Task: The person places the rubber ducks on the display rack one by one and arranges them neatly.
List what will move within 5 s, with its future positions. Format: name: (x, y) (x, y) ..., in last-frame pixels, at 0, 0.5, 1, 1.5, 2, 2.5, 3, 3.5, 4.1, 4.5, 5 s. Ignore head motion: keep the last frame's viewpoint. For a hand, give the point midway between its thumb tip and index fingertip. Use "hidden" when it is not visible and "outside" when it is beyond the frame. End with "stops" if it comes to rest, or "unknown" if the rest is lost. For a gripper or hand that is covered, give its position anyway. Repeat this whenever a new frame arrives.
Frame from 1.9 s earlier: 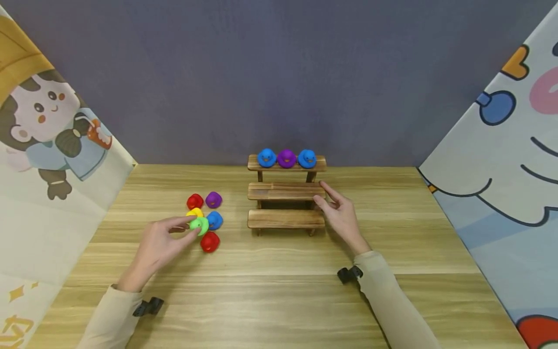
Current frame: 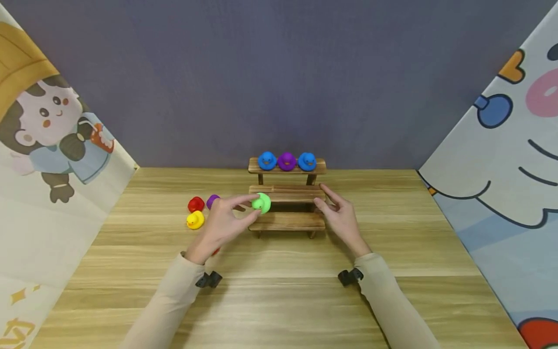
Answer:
green rubber duck: (262, 204) (270, 200) (282, 195) (292, 192) (299, 190) (304, 190) stops
left hand: (261, 207) (270, 203) (284, 196) (297, 192) (305, 189) (311, 188) (313, 188) (312, 187) (296, 190) (274, 195) (251, 201)

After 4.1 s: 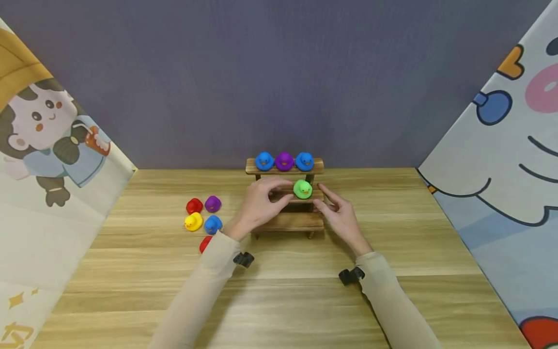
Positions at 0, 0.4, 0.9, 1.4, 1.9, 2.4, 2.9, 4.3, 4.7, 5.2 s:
yellow rubber duck: (194, 222) (194, 222) (194, 222) (194, 222) (194, 222) (194, 222) (191, 223) (202, 218) (217, 214) (238, 206)
left hand: (295, 191) (273, 197) (249, 203) (223, 208) (202, 211) (197, 216) (191, 222) (203, 216) (221, 213) (243, 207)

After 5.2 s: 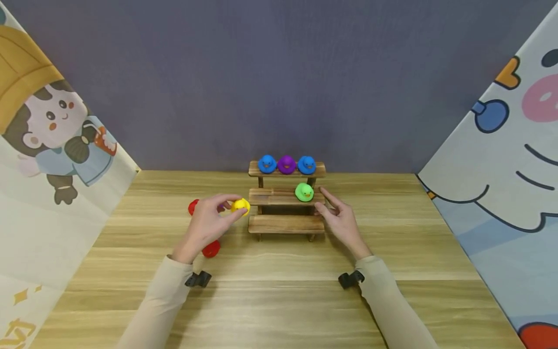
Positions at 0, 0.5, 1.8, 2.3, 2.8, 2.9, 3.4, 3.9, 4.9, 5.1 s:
yellow rubber duck: (242, 207) (253, 200) (284, 191) stops
left hand: (246, 208) (258, 200) (289, 190) (292, 191) (292, 191) (293, 191) (285, 192) (265, 197) (215, 200) (208, 201)

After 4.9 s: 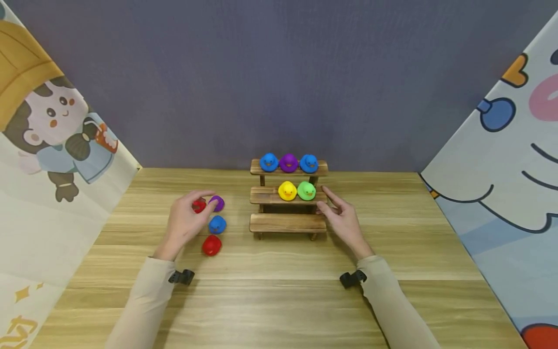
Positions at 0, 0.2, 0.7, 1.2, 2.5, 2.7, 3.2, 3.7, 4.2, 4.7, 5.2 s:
red rubber duck: (198, 206) (198, 206) (198, 206) (197, 204) (198, 206) (198, 207) (198, 205) (212, 202) (234, 199) (252, 194) (265, 191)
left hand: (216, 199) (209, 199) (203, 203) (201, 206) (199, 206) (197, 206) (199, 203) (214, 201) (236, 199) (254, 194) (268, 189)

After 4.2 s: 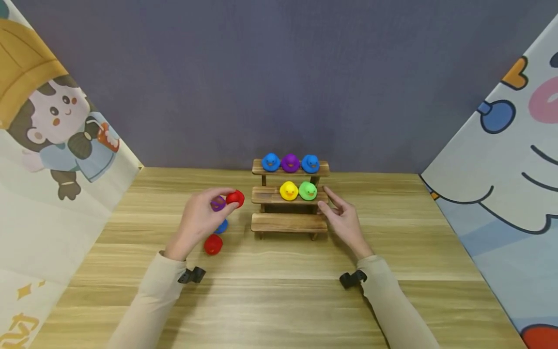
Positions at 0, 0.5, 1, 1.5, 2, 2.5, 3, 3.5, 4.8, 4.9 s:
red rubber duck: (235, 199) (254, 194) (266, 191) stops
left hand: (238, 199) (256, 194) (270, 189) (275, 190) (275, 189) (272, 190) (262, 196) (241, 207) (215, 244) (215, 245)

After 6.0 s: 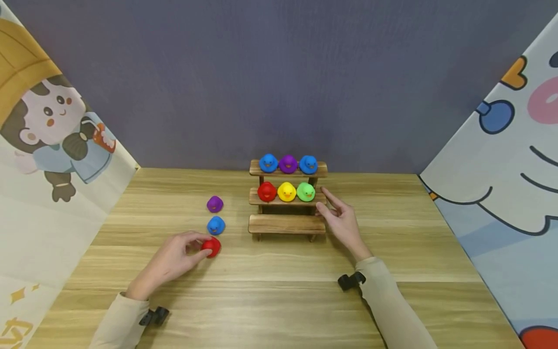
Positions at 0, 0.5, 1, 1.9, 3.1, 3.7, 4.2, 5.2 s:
red rubber duck: (211, 247) (219, 243) (232, 237) (249, 233) (276, 229) (288, 228) (296, 227) (303, 224)
left hand: (210, 248) (219, 243) (232, 239) (251, 234) (281, 231) (293, 229) (301, 225) (308, 222)

